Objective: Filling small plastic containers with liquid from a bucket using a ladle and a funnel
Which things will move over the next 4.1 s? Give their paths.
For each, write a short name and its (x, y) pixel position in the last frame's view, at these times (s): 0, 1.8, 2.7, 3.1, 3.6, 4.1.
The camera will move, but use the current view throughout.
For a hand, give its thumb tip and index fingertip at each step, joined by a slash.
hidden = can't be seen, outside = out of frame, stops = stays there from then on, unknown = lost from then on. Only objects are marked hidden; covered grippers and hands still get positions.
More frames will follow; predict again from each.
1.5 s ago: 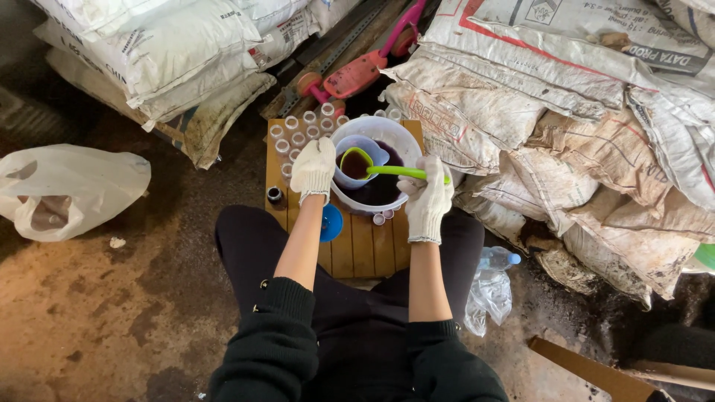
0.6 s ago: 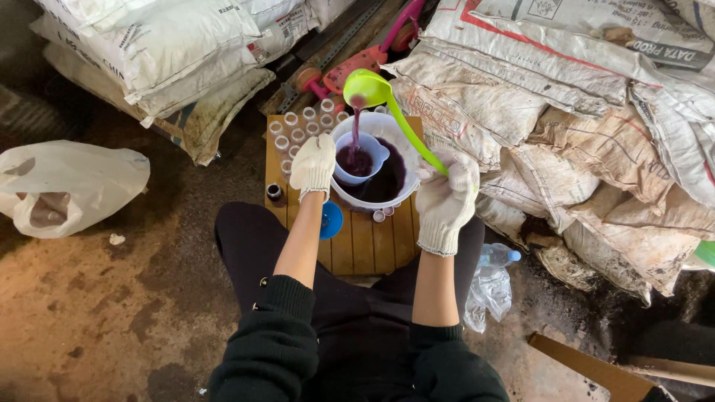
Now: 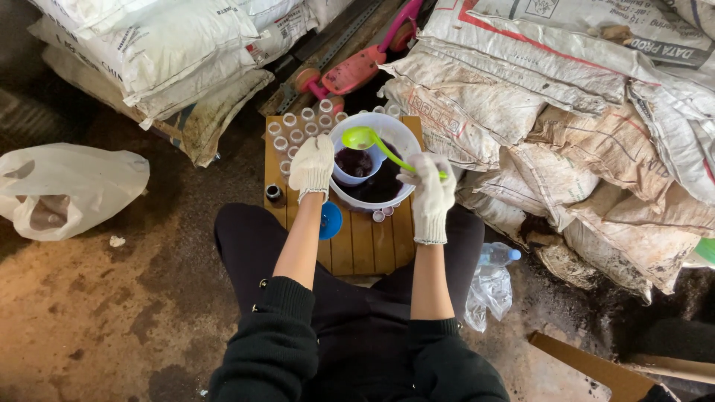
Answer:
green plastic ladle: (387, 152) (408, 102) (379, 160) (377, 163) (384, 161) (388, 136)
right hand: (419, 156)/(418, 162) (454, 166)/(459, 182) (411, 155)/(404, 164) (414, 156)/(405, 163) (440, 150)/(420, 161) (463, 151)/(440, 160)

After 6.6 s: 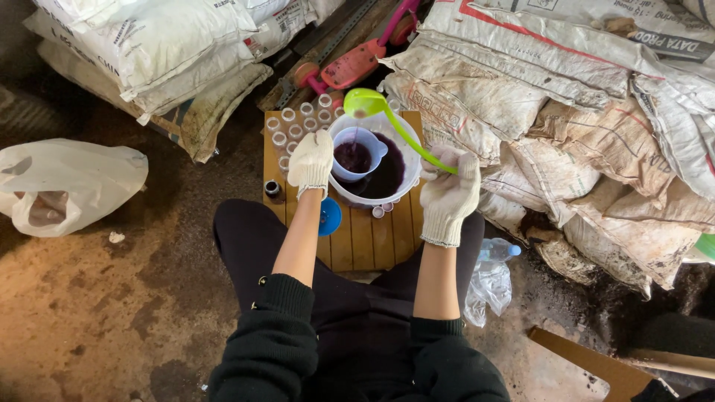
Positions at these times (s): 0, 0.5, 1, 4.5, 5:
green plastic ladle: (398, 126) (381, 158) (380, 163) (387, 143) (381, 158)
left hand: (324, 136)/(319, 139) (309, 152)/(303, 150) (297, 158)/(293, 155) (326, 139)/(319, 133) (327, 138)/(319, 137)
right hand: (467, 156)/(451, 161) (410, 152)/(404, 158) (430, 148)/(413, 158) (453, 148)/(431, 161) (425, 149)/(417, 160)

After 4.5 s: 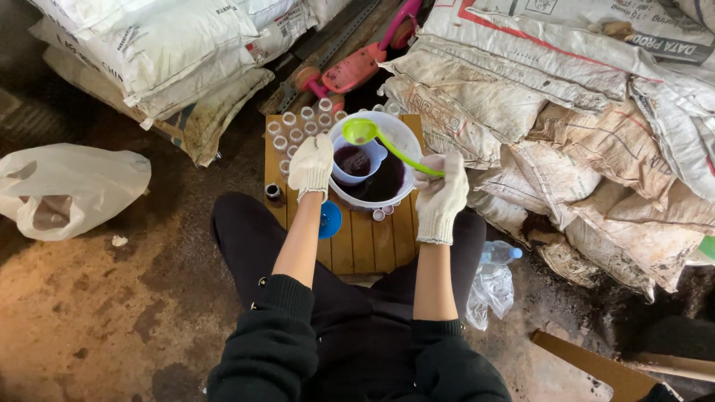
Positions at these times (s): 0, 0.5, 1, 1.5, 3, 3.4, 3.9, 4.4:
green plastic ladle: (389, 146) (382, 161) (394, 153) (393, 156) (380, 169) (380, 170) (378, 172) (376, 175)
left hand: (328, 142)/(321, 136) (328, 141)/(321, 140) (327, 143)/(322, 139) (327, 138)/(321, 142) (328, 137)/(325, 153) stops
right hand: (455, 151)/(432, 164) (427, 152)/(419, 163) (450, 150)/(438, 158) (449, 155)/(442, 159) (439, 156)/(435, 163) stops

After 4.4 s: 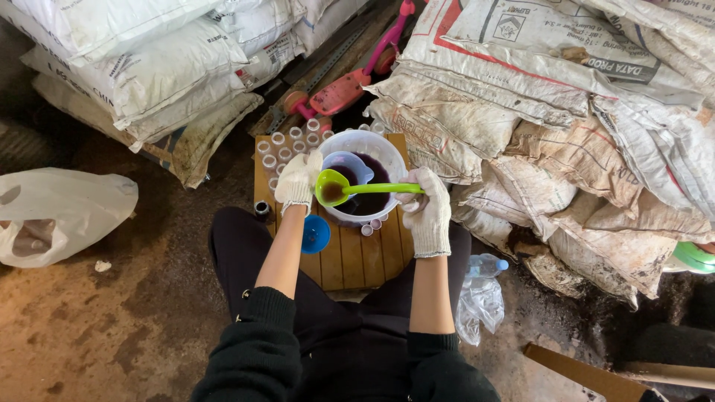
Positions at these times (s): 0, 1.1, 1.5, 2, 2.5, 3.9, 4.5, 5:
green plastic ladle: (363, 189) (377, 165) (359, 179) (369, 180) (378, 161) (361, 183) (369, 180) (377, 158)
right hand: (422, 171)/(418, 182) (412, 175)/(418, 187) (368, 183)/(374, 173) (409, 174)/(408, 176) (426, 170)/(421, 168) (379, 185)/(380, 180) (410, 176)/(411, 178) (427, 174)/(431, 179)

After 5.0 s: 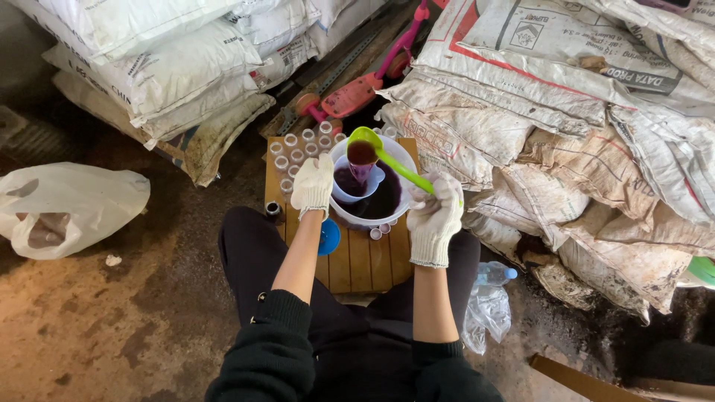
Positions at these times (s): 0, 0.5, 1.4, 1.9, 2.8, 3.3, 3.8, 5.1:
green plastic ladle: (391, 163) (381, 172) (389, 158) (436, 184) (410, 230) (407, 230) (406, 223) (406, 223)
translucent blue measuring jug: (353, 179) (357, 173) (358, 179) (401, 211) (384, 252) (383, 245) (379, 239) (380, 239)
blue funnel on a small bottle: (326, 236) (326, 236) (326, 236) (326, 236) (326, 236) (326, 236) (326, 236) (333, 214)
left hand: (321, 158)/(326, 176) (327, 147)/(325, 162) (323, 165)/(317, 168) (380, 197)/(359, 193) (371, 246)/(364, 249) (367, 243)/(361, 238) (368, 246)/(359, 236) (331, 235)/(312, 227)
right hand: (441, 181)/(446, 186) (405, 166)/(408, 163) (376, 175)/(378, 168) (428, 201)/(427, 194) (404, 245)/(405, 238) (403, 242)/(404, 237) (401, 236)/(402, 231) (401, 234)/(402, 229)

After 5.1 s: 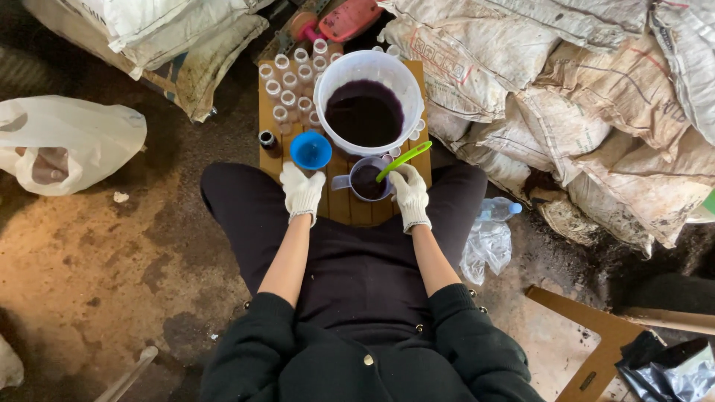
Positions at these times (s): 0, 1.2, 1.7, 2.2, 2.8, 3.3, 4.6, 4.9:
green plastic ladle: (399, 160) (399, 160) (399, 160) (389, 174) (393, 172) (399, 169) (398, 178) (398, 178)
blue funnel on a small bottle: (311, 151) (310, 165) (344, 173) (352, 172) (340, 167) (339, 161) (355, 170) (357, 172)
left hand: (317, 177)/(297, 168) (314, 177)/(307, 169) (345, 171)/(332, 171) (350, 177)/(345, 178) (347, 179)/(344, 179) (346, 175)/(347, 172) (345, 186)/(344, 185) (345, 187)/(345, 184)
right hand: (392, 174)/(394, 169) (387, 177)/(388, 172) (381, 176)/(386, 168) (391, 158)/(398, 154) (425, 153)/(419, 161) (435, 163)/(423, 166) (394, 240)/(402, 231) (414, 262)/(414, 259)

